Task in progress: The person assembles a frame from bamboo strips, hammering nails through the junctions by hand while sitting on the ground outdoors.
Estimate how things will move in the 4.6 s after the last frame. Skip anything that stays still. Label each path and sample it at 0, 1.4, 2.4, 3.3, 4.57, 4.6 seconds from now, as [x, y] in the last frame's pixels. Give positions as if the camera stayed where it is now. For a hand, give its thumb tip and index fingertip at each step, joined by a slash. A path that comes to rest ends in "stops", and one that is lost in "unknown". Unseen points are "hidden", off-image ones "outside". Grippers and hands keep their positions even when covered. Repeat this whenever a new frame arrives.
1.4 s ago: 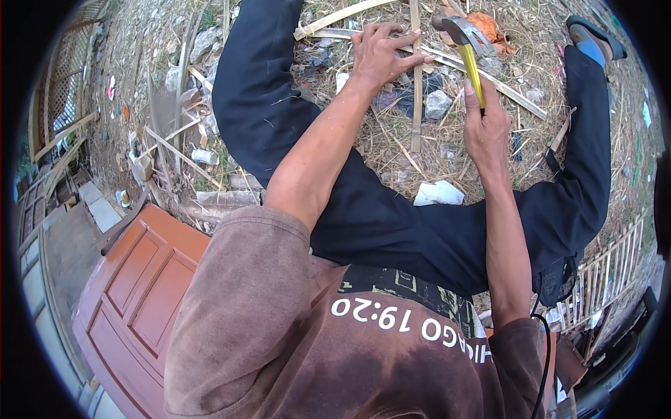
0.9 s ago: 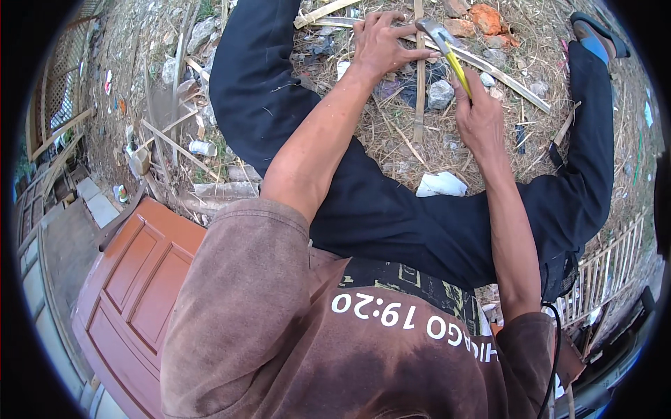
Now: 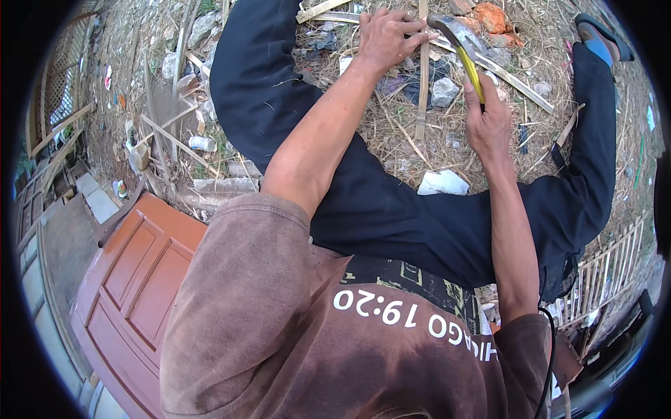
claw hammer with yellow handle: [467, 63] [463, 63] [461, 60] [455, 62] stops

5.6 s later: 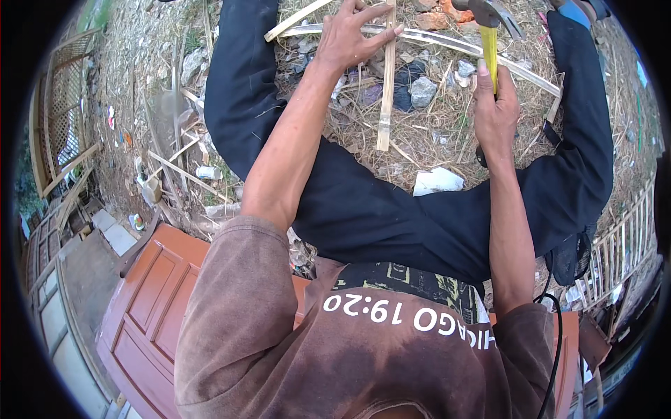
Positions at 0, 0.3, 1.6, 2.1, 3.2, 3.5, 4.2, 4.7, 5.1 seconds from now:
claw hammer with yellow handle: [489, 44] [608, 66] hidden [585, 7] [575, 44] [505, 33] [456, 57] [455, 58] [464, 52]
frame of nailed bamboo strips: [391, 31] outside outside outside outside [415, 33] stops
left hand: [395, 34]/[387, 8] outside outside outside outside [394, 43]/[404, 23] [429, 68]/[417, 26] stops
right hand: [481, 65]/[477, 78] [588, 75]/[569, 68] [610, 73]/[595, 70] [529, 38]/[556, 10] [529, 70]/[539, 61] [507, 66]/[502, 63] [466, 80]/[468, 66] [460, 82]/[463, 67] [468, 78]/[469, 65]

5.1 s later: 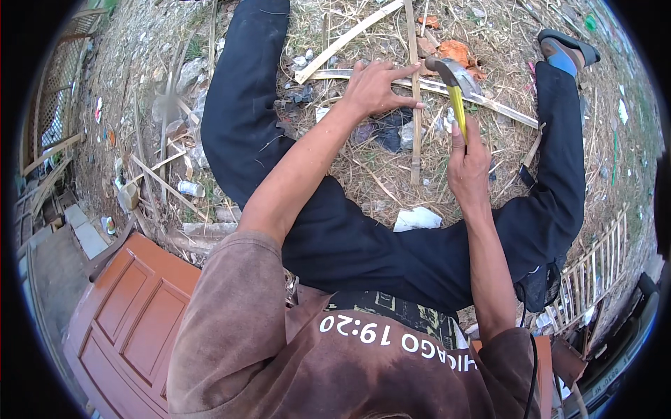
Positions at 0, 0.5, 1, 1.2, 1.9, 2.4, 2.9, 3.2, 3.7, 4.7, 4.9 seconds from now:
claw hammer with yellow handle: [456, 101] [463, 92] [454, 100] [458, 94] [453, 105] [437, 108] [437, 103] [458, 111] [576, 149] [554, 136] [549, 135]
frame of nailed bamboo strips: [416, 82] [416, 82] [416, 82] [416, 82] [416, 82] [416, 82] [416, 82] [417, 80] outside outside [442, 2]
left hand: [421, 112]/[415, 68] [420, 110]/[414, 68] [419, 110]/[411, 69] [419, 109]/[411, 67] [418, 110]/[410, 68] [418, 108]/[411, 68] [416, 106]/[407, 69] [418, 95]/[411, 64] outside outside [423, 16]/outside
right hand: [457, 126]/[459, 113] [457, 121]/[459, 111] [451, 122]/[453, 112] [448, 124]/[451, 112] [452, 127]/[457, 115] [449, 125]/[454, 115] [441, 123]/[445, 117] [459, 128]/[461, 121] [561, 154]/[550, 139] [540, 146]/[526, 132] [535, 145]/[521, 133]

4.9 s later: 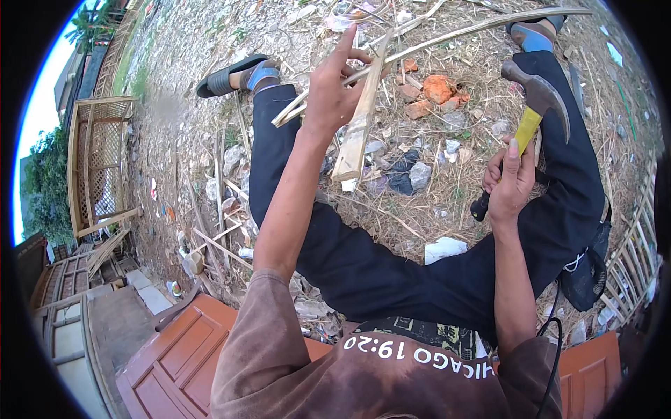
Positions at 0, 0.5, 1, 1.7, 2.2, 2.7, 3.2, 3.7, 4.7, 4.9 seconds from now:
claw hammer with yellow handle: [527, 128] [514, 130] [498, 120] [472, 113] [476, 107] [471, 112] [468, 109] [467, 97] [465, 99] [495, 85]
frame of nailed bamboo strips: [380, 63] [436, 115] [441, 84] [447, 90] stops
left hand: [382, 75]/[367, 31] [426, 123]/[440, 100] [430, 96]/[436, 85] [439, 102]/[432, 72] [438, 101]/[440, 79] [438, 99]/[442, 83] stops
right hand: [515, 145]/[503, 139] [505, 148]/[499, 149] [496, 142]/[494, 142] [476, 133]/[479, 127] [472, 131]/[476, 125] [473, 131]/[477, 126] [472, 130]/[474, 127] [474, 116]/[477, 111] [473, 112]/[476, 111] [492, 105]/[490, 107]

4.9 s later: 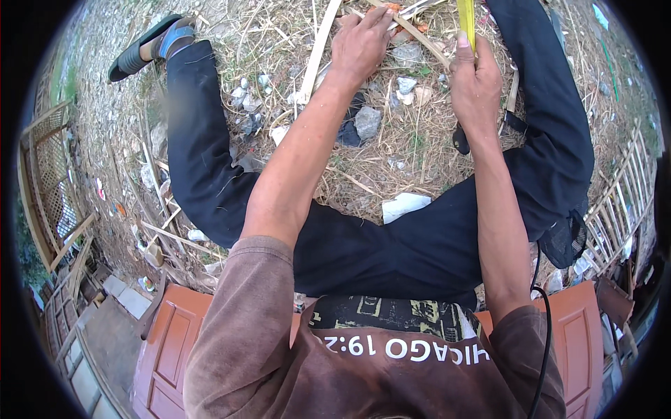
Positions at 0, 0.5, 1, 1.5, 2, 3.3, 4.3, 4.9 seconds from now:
claw hammer with yellow handle: [465, 15] [532, 43] [548, 57] [538, 58] [532, 58] [563, 81] [491, 61] [440, 56]
frame of nailed bamboo strips: [399, 18] [391, 20] outside outside outside [418, 17] [394, 42] [393, 34]
left hand: [389, 31]/[392, 14] [376, 37]/[372, 19] outside outside outside [386, 30]/[387, 7] [379, 10]/outside [369, 1]/outside
right hand: [462, 38]/[457, 40] [524, 61]/[506, 62] [538, 74]/[519, 65] [528, 73]/[509, 66] [523, 73]/[506, 66] [552, 91]/[533, 82] [459, 83]/[478, 86] [427, 95]/[445, 82]

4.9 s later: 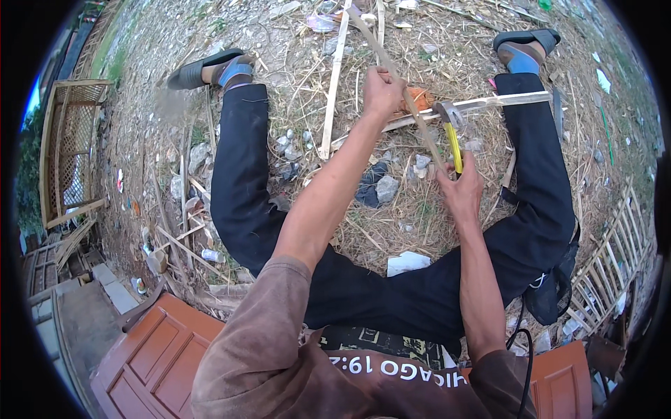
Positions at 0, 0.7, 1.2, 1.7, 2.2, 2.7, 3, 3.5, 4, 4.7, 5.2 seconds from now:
claw hammer with yellow handle: [452, 138] [451, 127] [458, 122] [454, 117] [449, 121] [450, 120] [450, 120] [453, 122] [452, 125] [439, 131] [438, 130]
frame of nailed bamboo strips: [417, 116] [412, 111] [416, 100] [417, 104] [415, 108] [415, 109] [417, 110] stops
left hand: [403, 83]/[387, 73] [342, 118]/[307, 104] [351, 104]/[340, 82] [370, 112]/[366, 92] [365, 115]/[360, 98] [366, 119]/[361, 102] [381, 131]/[380, 113] [395, 128]/[399, 115] [403, 120]/[406, 105] [407, 119]/[409, 100] [409, 118]/[409, 99]
right hand: [437, 171]/[453, 161] [452, 148]/[461, 137] [459, 144]/[468, 134] [462, 138]/[470, 129] [459, 142]/[466, 133] [457, 142]/[467, 135] [458, 142]/[467, 135] [459, 143]/[467, 136] [445, 147]/[450, 146] [428, 149]/[432, 151] [425, 148]/[429, 146]

